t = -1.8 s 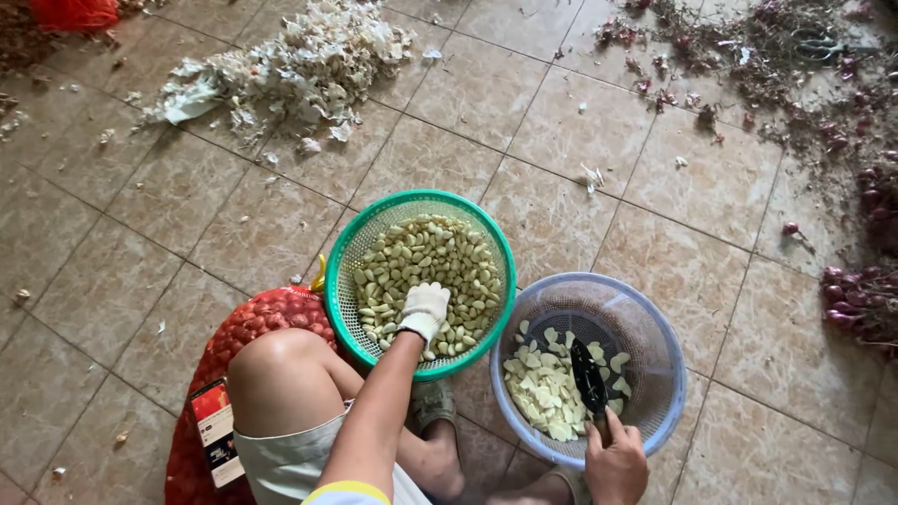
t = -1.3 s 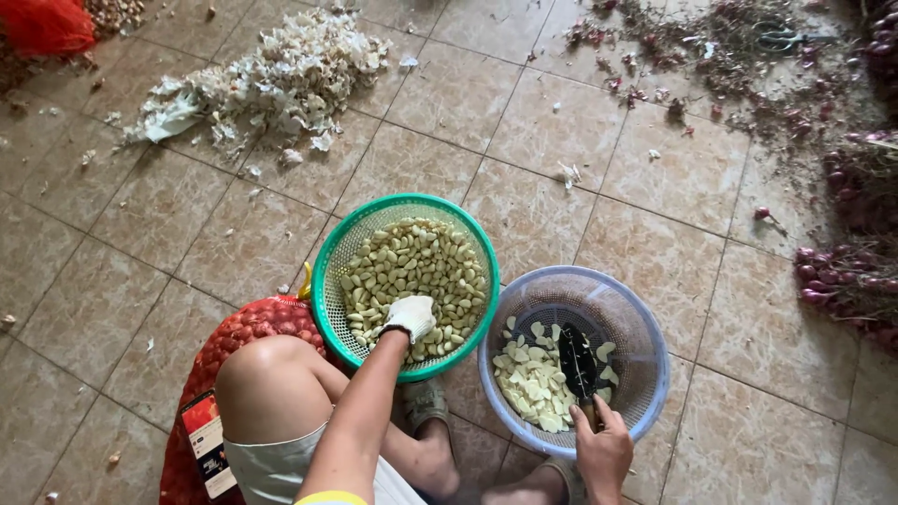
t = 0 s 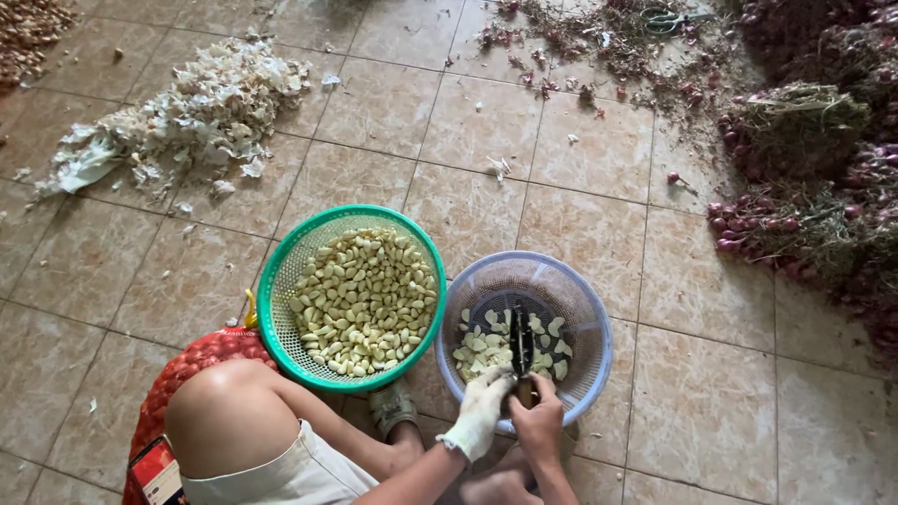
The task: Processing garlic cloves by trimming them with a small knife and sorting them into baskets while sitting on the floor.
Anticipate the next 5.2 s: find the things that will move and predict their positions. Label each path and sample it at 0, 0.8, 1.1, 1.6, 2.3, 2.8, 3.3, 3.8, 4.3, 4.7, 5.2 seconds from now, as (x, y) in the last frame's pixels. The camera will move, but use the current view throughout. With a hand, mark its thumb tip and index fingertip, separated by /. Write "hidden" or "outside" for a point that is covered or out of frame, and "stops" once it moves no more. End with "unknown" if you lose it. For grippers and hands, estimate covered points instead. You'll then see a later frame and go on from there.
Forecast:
black-bladed slicing knife: (521, 346) (510, 360) (512, 348) (517, 347) (503, 364) (511, 357) (510, 357) (525, 346) (524, 349) (533, 341) (530, 341)
peeled garlic clove: (507, 376) (488, 355) (490, 353) (496, 353) (487, 342) hidden hidden hidden hidden hidden hidden
left hand: (514, 380)/(520, 368) (481, 342)/(502, 340) (479, 344)/(503, 342) (479, 340)/(507, 343) (476, 327)/(508, 332) (478, 334)/(505, 333) (479, 334)/(497, 332) (505, 341)/(505, 366) (511, 375)/(514, 365) (361, 305)/(362, 308) (360, 316)/(364, 310)
right hand: (510, 395)/(522, 373) (514, 396)/(515, 408) (517, 383)/(516, 398) (520, 381)/(519, 396) (509, 399)/(513, 412) (516, 389)/(518, 404) (517, 391)/(523, 403) (526, 381)/(539, 373) (532, 386)/(542, 364) (535, 380)/(553, 362) (529, 378)/(548, 362)

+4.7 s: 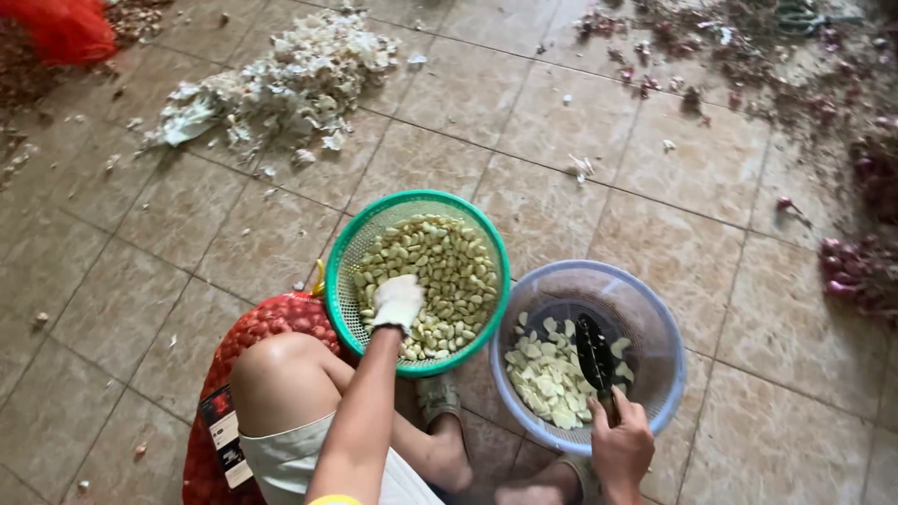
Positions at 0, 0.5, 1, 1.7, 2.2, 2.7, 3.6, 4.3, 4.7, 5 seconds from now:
black-bladed slicing knife: (595, 361) (591, 359) (599, 353) (612, 360) (544, 381) (562, 368) (576, 361) (580, 361) (577, 364) (595, 362)
peeled garlic clove: hidden hidden (561, 384) (580, 394) (561, 380) (542, 366) (557, 366) hidden hidden hidden
left hand: (420, 293)/(420, 295) (418, 303)/(422, 298) (561, 382)/(568, 359) (573, 390)/(579, 372) (518, 334)/(547, 342) (535, 352)/(549, 353) (539, 347)/(564, 350) (569, 349)/(559, 376) (574, 381)/(572, 374) (540, 347)/(539, 332)
right hand: (591, 402)/(613, 386) (585, 398)/(608, 385) (570, 396)/(584, 387) (573, 397)/(591, 387) (550, 424)/(561, 416) (566, 410)/(563, 414) (575, 399)/(574, 414) (579, 400)/(592, 398) (583, 405)/(598, 387) (594, 403)/(613, 388)

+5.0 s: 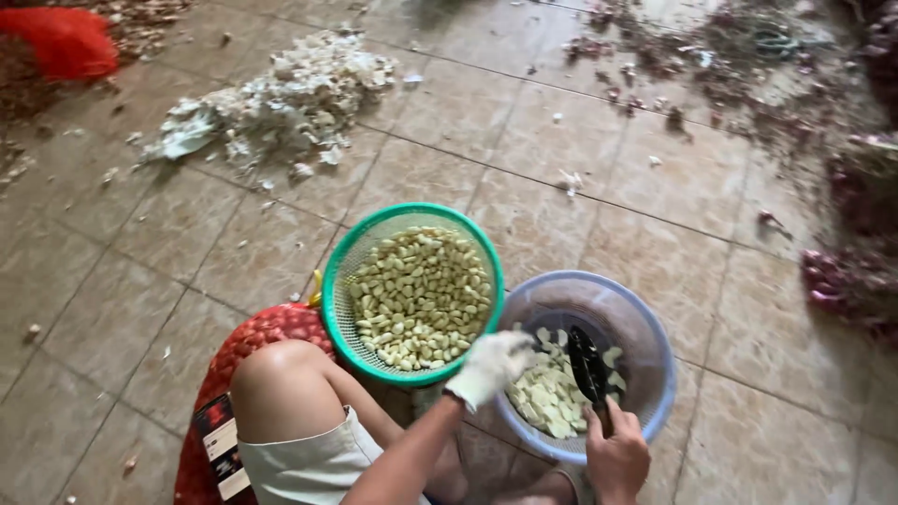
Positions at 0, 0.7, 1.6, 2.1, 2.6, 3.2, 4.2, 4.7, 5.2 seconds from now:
black-bladed slicing knife: (588, 370) (576, 364) (606, 371) (637, 378) (541, 388) (547, 390) (550, 389) (549, 390) (554, 382)
peeled garlic clove: hidden hidden (567, 406) (583, 420) hidden hidden hidden hidden hidden
left hand: (534, 355)/(533, 341) (409, 287)/(412, 285) (575, 427)/(582, 398) (567, 407)/(572, 394) (520, 350)/(547, 351) (525, 358)/(543, 352) (539, 360)/(560, 357) (534, 349)/(560, 355) (542, 346)/(567, 353)
right hand: (588, 411)/(607, 396) (573, 401)/(594, 387) (571, 414)/(587, 404) (592, 408)/(605, 402) (546, 430)/(558, 416) (547, 425)/(552, 431) (551, 424)/(547, 428) stops

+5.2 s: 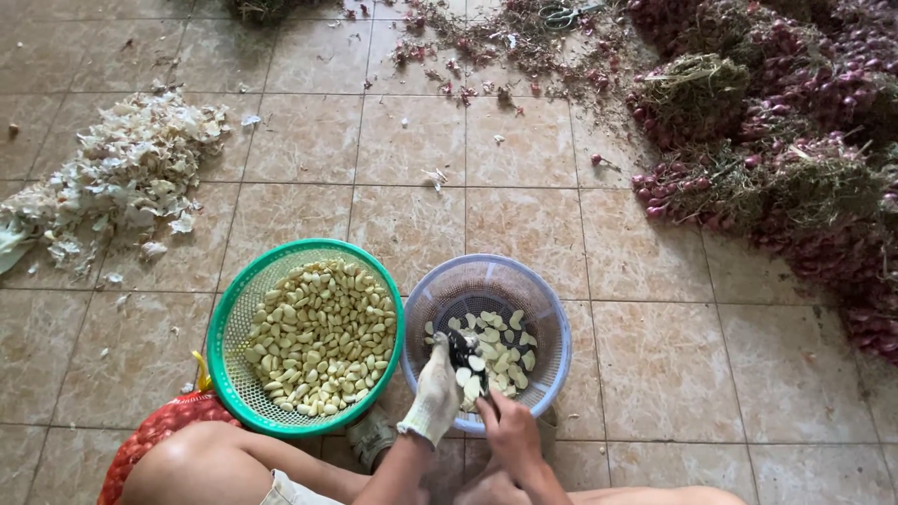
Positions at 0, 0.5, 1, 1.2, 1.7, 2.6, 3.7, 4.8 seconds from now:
black-bladed slicing knife: (469, 363) (485, 342) (482, 344) (491, 342) (488, 340) (490, 327) (475, 349) (465, 372)
peeled garlic clove: hidden hidden hidden hidden hidden (472, 376) (458, 363) hidden
left hand: (443, 337)/(470, 333) (451, 347)/(476, 358) (479, 353)/(471, 343) (466, 365)/(465, 349) (323, 323)/(321, 322) (465, 377)/(467, 363) (432, 346)/(456, 341) (435, 341)/(464, 337)
right hand: (479, 400)/(482, 408) (492, 375)/(500, 373) (495, 383)/(505, 359) (502, 384)/(509, 358) (496, 381)/(509, 356) (477, 379)/(481, 370) (484, 384)/(490, 394) (479, 404)/(485, 413)

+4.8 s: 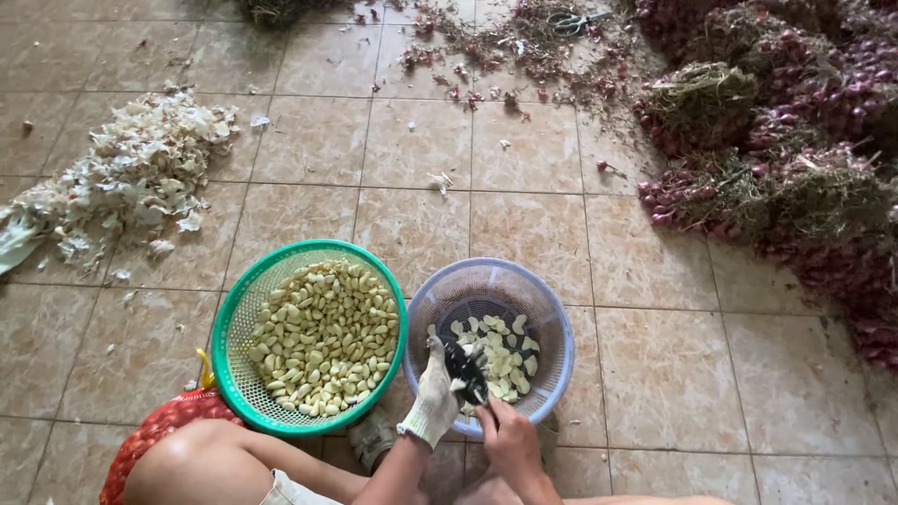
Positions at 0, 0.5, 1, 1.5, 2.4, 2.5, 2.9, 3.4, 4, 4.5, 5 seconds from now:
black-bladed slicing knife: (467, 375) (476, 356) (480, 351) (504, 348) (496, 346) (494, 347) (488, 346) (505, 346) (501, 344) (457, 376) (463, 364)
left hand: (437, 343)/(467, 340) (437, 345)/(463, 339) (441, 346)/(475, 346) (445, 339)/(472, 335) (312, 351)/(314, 356) (319, 349)/(314, 354) (327, 344)/(328, 345) (482, 395)/(477, 370) (465, 369)/(474, 359) (418, 352)/(449, 344) (436, 348)/(456, 341)
right hand: (481, 407)/(487, 416) (488, 394)/(488, 408) (491, 384)/(494, 398) (508, 382)/(520, 371) (503, 381)/(519, 364) (501, 381)/(517, 365) (496, 383)/(507, 371) (483, 392)/(492, 376) (490, 388)/(495, 381) (470, 412)/(481, 393) (475, 400)/(477, 397)

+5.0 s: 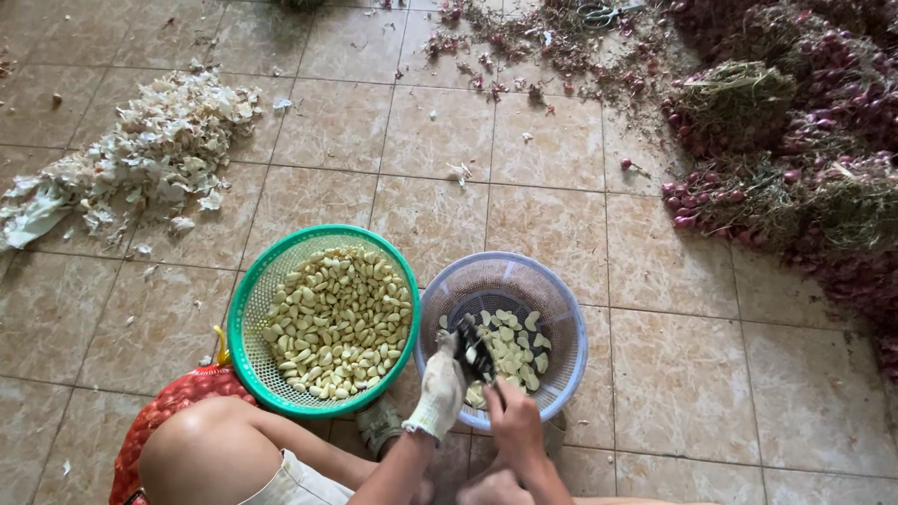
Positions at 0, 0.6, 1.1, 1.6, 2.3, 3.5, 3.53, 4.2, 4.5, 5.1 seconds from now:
black-bladed slicing knife: (476, 353) (472, 363) (505, 347) (587, 343) (561, 318) (467, 375) (468, 374) (479, 352) (477, 354) (470, 365)
left hand: (449, 336)/(470, 331) (447, 327)/(476, 325) (466, 342)/(467, 330) (536, 322)/(529, 310) (536, 362)/(540, 330) (429, 335)/(467, 332) (431, 336)/(465, 333) (450, 344)/(472, 338) (447, 346)/(457, 349) (440, 335)/(464, 330)
right hand: (486, 390)/(488, 387) (479, 397)/(486, 401) (512, 386)/(524, 372) (578, 381)/(600, 373) (542, 362)/(555, 350) (483, 415)/(492, 397) (484, 413)/(494, 394) (491, 391)/(495, 387) (490, 391)/(494, 393) (485, 399)/(489, 403)

